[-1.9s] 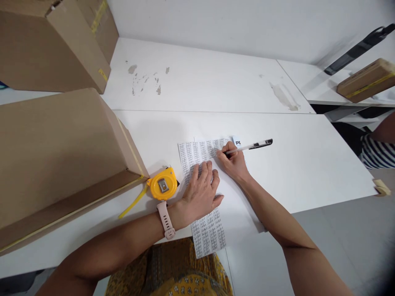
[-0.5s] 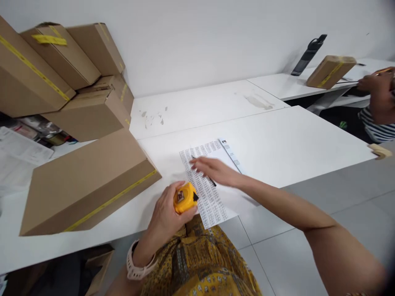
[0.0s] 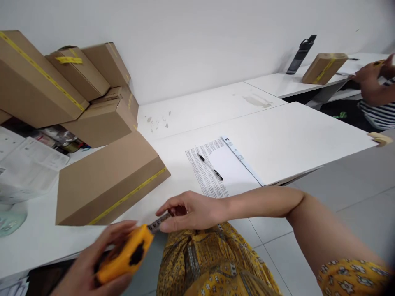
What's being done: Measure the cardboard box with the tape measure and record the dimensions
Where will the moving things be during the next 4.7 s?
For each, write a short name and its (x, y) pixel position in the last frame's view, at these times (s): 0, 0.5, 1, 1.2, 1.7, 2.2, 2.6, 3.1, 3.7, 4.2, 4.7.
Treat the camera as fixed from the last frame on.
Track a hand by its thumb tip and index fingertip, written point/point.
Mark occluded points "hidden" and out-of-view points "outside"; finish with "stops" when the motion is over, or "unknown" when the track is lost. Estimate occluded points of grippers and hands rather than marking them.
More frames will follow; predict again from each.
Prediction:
yellow tape measure: (127, 255) (70, 232) (18, 210) (25, 204) (32, 202) (102, 166) (118, 156) (125, 173) (197, 212) (199, 213) (137, 212)
cardboard box with yellow tape: (111, 179) (111, 179) (111, 179) (121, 175) (124, 173) (167, 158) (178, 153) (171, 155) (171, 155) (171, 155) (176, 155)
right hand: (160, 228)/(155, 218) (154, 130)/(155, 133) (135, 145)/(142, 150) (136, 144)/(144, 152) (142, 145)/(148, 152) (192, 136)/(196, 144) (203, 131)/(206, 139) (206, 111)/(210, 120) (171, 126)/(180, 131) (168, 120)/(175, 127) (219, 142)/(213, 137)

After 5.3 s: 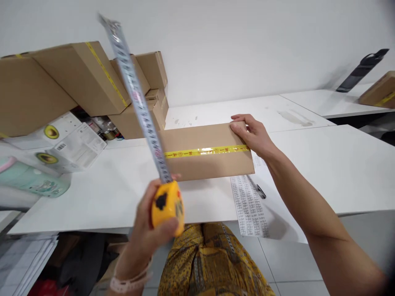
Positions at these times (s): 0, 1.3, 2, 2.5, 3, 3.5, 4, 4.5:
yellow tape measure: (168, 208) hidden (217, 253) (218, 233) (128, 185) (137, 193) (145, 185) (193, 129)
black and clear pen: (257, 187) (257, 187) (257, 187) (257, 187) (257, 187) (246, 165) (246, 159) (284, 127)
cardboard box with yellow tape: (207, 151) (204, 154) (192, 160) (192, 158) (192, 158) (192, 158) (194, 156) (241, 119)
paper sheet with written numbers: (264, 200) (264, 200) (264, 200) (264, 200) (264, 200) (264, 200) (264, 200) (244, 186)
right hand: (231, 125)/(230, 126) (213, 139)/(213, 124) (250, 164)/(250, 146) (250, 198)/(245, 198) (244, 171)/(246, 165) (256, 169)/(250, 165) (246, 158)/(241, 170) (276, 135)/(268, 141)

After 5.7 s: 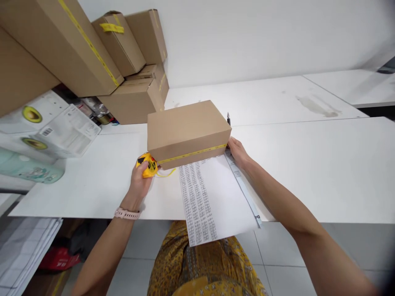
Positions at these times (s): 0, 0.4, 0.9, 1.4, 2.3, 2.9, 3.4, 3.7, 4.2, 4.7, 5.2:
yellow tape measure: (147, 165) (150, 119) (177, 125) stops
black and clear pen: (229, 127) (232, 134) (260, 121) (224, 159) (212, 147) stops
left hand: (145, 159)/(148, 153) (168, 134)/(155, 109) (199, 160)/(206, 152) (211, 192)/(215, 178) stops
right hand: (225, 135)/(223, 145) (233, 134)/(231, 144) (254, 127)/(259, 120) (250, 174)/(241, 184) (209, 159)/(216, 161) stops

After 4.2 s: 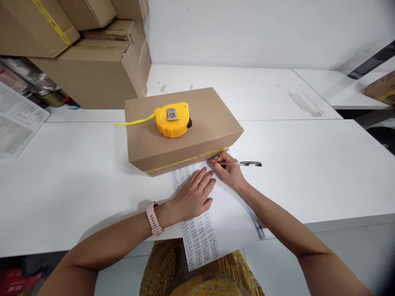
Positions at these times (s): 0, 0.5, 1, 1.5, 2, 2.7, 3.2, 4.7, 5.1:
black and clear pen: (236, 164) (236, 163) (237, 163) (237, 163) (238, 163) (237, 162) (238, 163) (265, 164) (292, 207)
left hand: (212, 199)/(215, 181) (212, 199)/(215, 181) (212, 199)/(214, 181) (212, 199)/(214, 182) (212, 199)/(215, 182) (212, 200)/(214, 182) (212, 199)/(214, 181) (210, 195)/(215, 184) (187, 139)/(181, 115)
right hand: (211, 161)/(218, 165) (212, 161)/(219, 165) (211, 161)/(219, 165) (212, 161)/(220, 165) (212, 160)/(220, 164) (213, 161)/(220, 165) (213, 161)/(221, 164) (254, 147)/(248, 144) (253, 152)/(244, 138)

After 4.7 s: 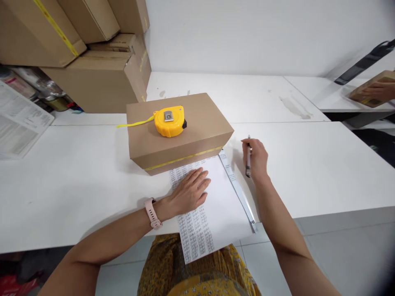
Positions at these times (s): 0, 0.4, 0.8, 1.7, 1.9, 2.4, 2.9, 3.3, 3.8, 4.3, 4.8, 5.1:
yellow tape measure: (169, 121) (169, 121) (176, 124) (86, 126) (83, 132) (101, 127) (100, 127) (169, 220) (217, 186) (218, 192) (136, 191) (116, 156)
black and clear pen: (249, 157) (262, 183) stops
left hand: (206, 192)/(211, 182) (183, 138)/(177, 116) (191, 140)/(177, 108) (89, 122)/(98, 126) (87, 125)/(96, 131) (102, 121)/(111, 126) (103, 122)/(111, 124) (175, 241)/(182, 197) (231, 186)/(222, 178) (230, 203)/(219, 184) (140, 199)/(128, 177) (114, 164)/(108, 143)
right hand: (246, 147)/(241, 144) (246, 152)/(238, 140) (261, 142)/(252, 133) (225, 99)/(229, 112) (221, 105)/(224, 115) (211, 107)/(215, 117) (210, 110)/(218, 117) (203, 89)/(205, 100) (180, 93)/(182, 101) (186, 81)/(183, 91) (220, 140)/(212, 114) (206, 105)/(203, 98)

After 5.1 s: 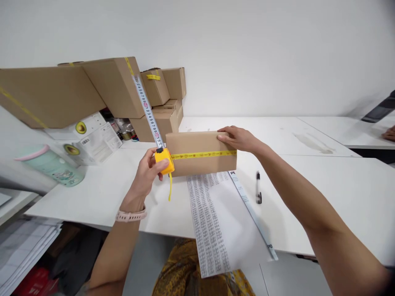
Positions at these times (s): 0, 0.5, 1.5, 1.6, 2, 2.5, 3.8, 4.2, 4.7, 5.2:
yellow tape measure: (164, 161) (178, 176) (206, 197) (206, 196) (204, 204) (204, 232) (199, 227) (208, 249) (209, 226) (191, 141)
cardboard box with yellow tape: (201, 153) (196, 142) (196, 141) (196, 140) (195, 142) (195, 157) (204, 150) stops
left hand: (168, 160)/(163, 153) (182, 177)/(180, 164) (213, 203)/(208, 191) (214, 203)/(209, 192) (212, 215)/(205, 195) (209, 251)/(207, 215) (204, 248)/(206, 210) (209, 276)/(213, 225) (209, 248)/(202, 200) (196, 151)/(192, 130)
right hand: (218, 137)/(217, 133) (206, 122)/(208, 127) (206, 122)/(196, 119) (206, 122)/(196, 119) (207, 123)/(200, 121) (214, 160)/(209, 153) (239, 142)/(230, 132) (261, 150)/(257, 143) (226, 205)/(221, 201) (253, 178)/(258, 175)

